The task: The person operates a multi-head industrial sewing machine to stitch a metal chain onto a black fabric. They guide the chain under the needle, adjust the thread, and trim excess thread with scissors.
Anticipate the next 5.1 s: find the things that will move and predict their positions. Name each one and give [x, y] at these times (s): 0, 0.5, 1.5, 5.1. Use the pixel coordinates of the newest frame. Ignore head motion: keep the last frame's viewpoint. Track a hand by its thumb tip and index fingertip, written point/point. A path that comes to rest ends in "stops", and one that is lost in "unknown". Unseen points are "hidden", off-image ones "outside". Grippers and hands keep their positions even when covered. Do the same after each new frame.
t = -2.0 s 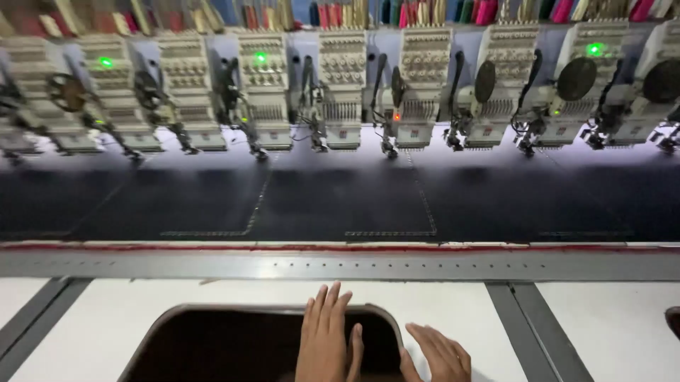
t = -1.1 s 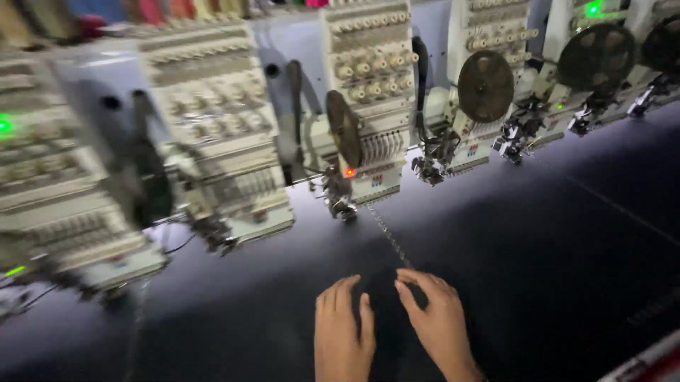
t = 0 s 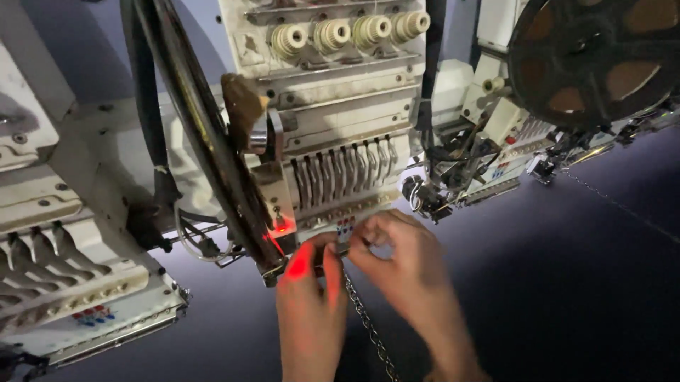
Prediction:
left hand: [329, 251]/[338, 243] [326, 250]/[341, 251] [354, 278]/[364, 278] outside
right hand: [354, 241]/[361, 244] [340, 224]/[338, 216] [361, 301]/[330, 254] [382, 179]/[376, 155]

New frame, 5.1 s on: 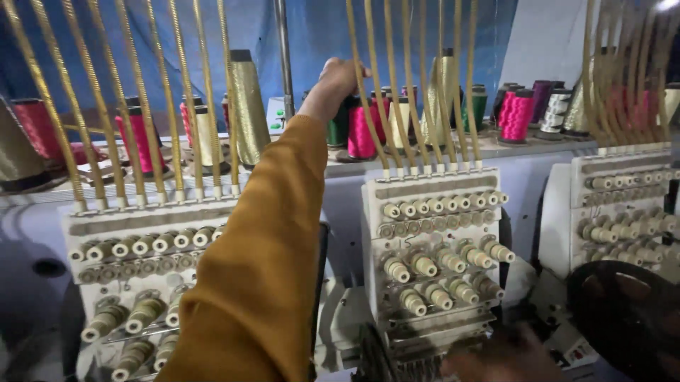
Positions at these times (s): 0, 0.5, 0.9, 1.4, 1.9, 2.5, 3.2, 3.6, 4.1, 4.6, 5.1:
left hand: [367, 69]/[366, 74] [351, 59]/[340, 52] [352, 72]/[347, 82] [352, 58]/[350, 63] [351, 62]/[343, 53] [357, 57]/[349, 48] [341, 50]/[352, 51] [333, 66]/[333, 72] [357, 96]/[368, 90] outside outside
right hand: outside/[453, 362] [432, 122]/[409, 128] [425, 53]/[398, 56] [401, 13]/[361, 21] [346, 25]/[317, 7] [361, 76]/[369, 80] [360, 86]/[367, 90] [349, 114]/[341, 97] [397, 173]/[355, 158] outside outside

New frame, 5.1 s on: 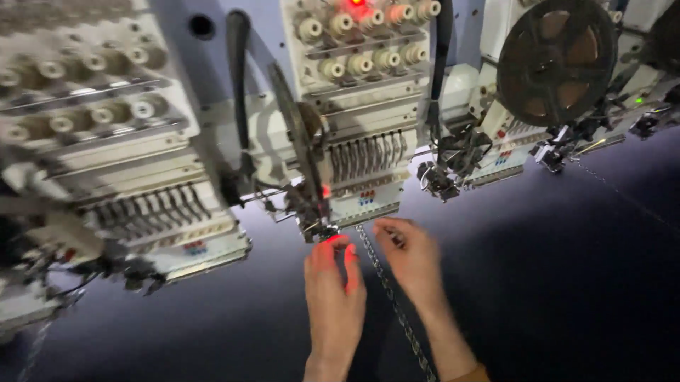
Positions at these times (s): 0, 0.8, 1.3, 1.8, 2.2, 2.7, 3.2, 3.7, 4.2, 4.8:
thin embroidery thread: hidden hidden [374, 209] [364, 201] [366, 193] [366, 194] [366, 224] [368, 235] [368, 223] [366, 223]
left hand: [349, 253]/[350, 243] [370, 225]/[377, 229] [371, 204]/[376, 204] [359, 201]/[365, 207] [360, 200]/[366, 203] [359, 200]/[365, 198] [366, 233]/[363, 237] [364, 239]/[368, 241] [363, 228]/[367, 235] [364, 228]/[366, 232]
right hand: [379, 231]/[376, 223] [377, 252]/[367, 203] [378, 205]/[375, 204] [372, 196]/[367, 195] [369, 186]/[367, 183] [366, 187]/[365, 185] [380, 227]/[372, 228] [369, 231]/[371, 232] [371, 213]/[371, 211] [367, 217]/[366, 216]

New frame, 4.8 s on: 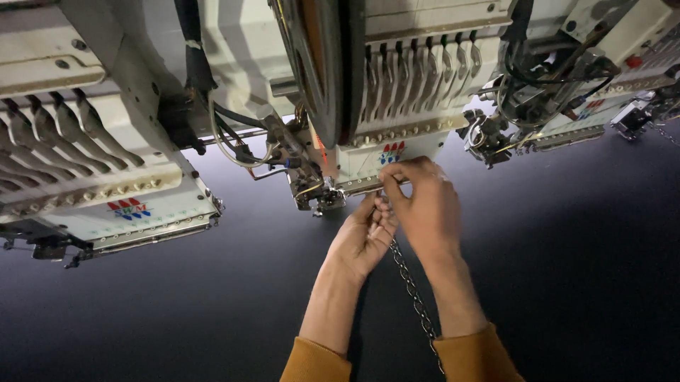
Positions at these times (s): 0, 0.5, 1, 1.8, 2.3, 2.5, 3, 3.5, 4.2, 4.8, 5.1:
thin embroidery thread: [381, 186] [380, 190] [383, 238] [380, 246] [386, 239] [375, 229] [370, 243] [379, 228] [361, 248] [368, 228] [371, 232]
left hand: [376, 192]/[378, 197] [377, 196]/[376, 201] [376, 243]/[374, 249] [384, 224]/[381, 230] [388, 266]/[396, 265] [342, 217]/[345, 226] [378, 249]/[371, 239] [371, 243]/[384, 244] [372, 251]/[376, 257] [354, 224]/[359, 222] [368, 218]/[369, 257]
right hand: [386, 178]/[385, 176] [389, 178]/[392, 178] [402, 246]/[388, 251] [387, 269]/[381, 274] [384, 227]/[384, 236] [383, 240]/[383, 242] [390, 207]/[385, 203] [388, 229]/[383, 228] [363, 272]/[373, 270] [379, 230]/[375, 232] [380, 232]/[375, 234]

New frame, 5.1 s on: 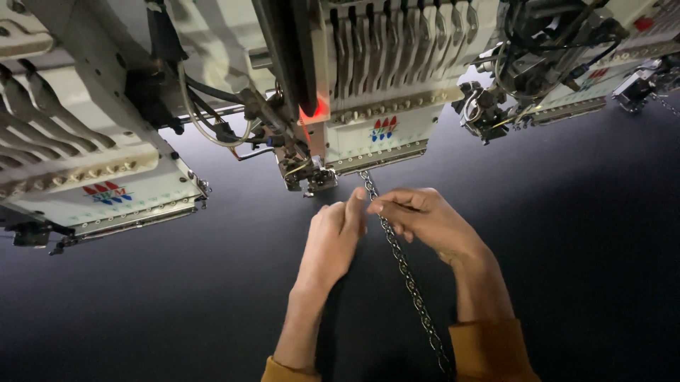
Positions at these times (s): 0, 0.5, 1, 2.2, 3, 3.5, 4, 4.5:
thin embroidery thread: [367, 207] [368, 205] [365, 204] [366, 181] stops
left hand: [363, 193]/[364, 232] [359, 205]/[356, 214] [352, 197]/[351, 205] [362, 209]/[350, 184] stops
right hand: [376, 207]/[371, 209] [376, 208]/[371, 204] [373, 205]/[371, 205] [370, 186]/[374, 185] stops

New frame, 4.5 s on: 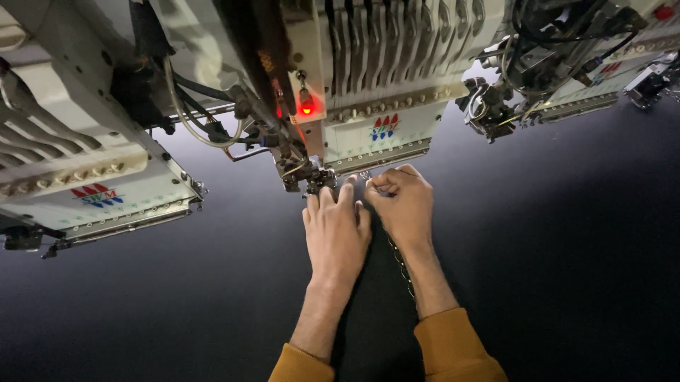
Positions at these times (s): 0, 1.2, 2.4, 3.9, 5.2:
left hand: [361, 209]/[352, 185] [360, 209]/[353, 183] [360, 208]/[349, 185] [350, 181]/[353, 180] [377, 208]/[378, 206]
right hand: [370, 188]/[374, 184] [365, 184]/[376, 174] [366, 182]/[368, 177] [374, 196]/[366, 172] [367, 183]/[366, 202]

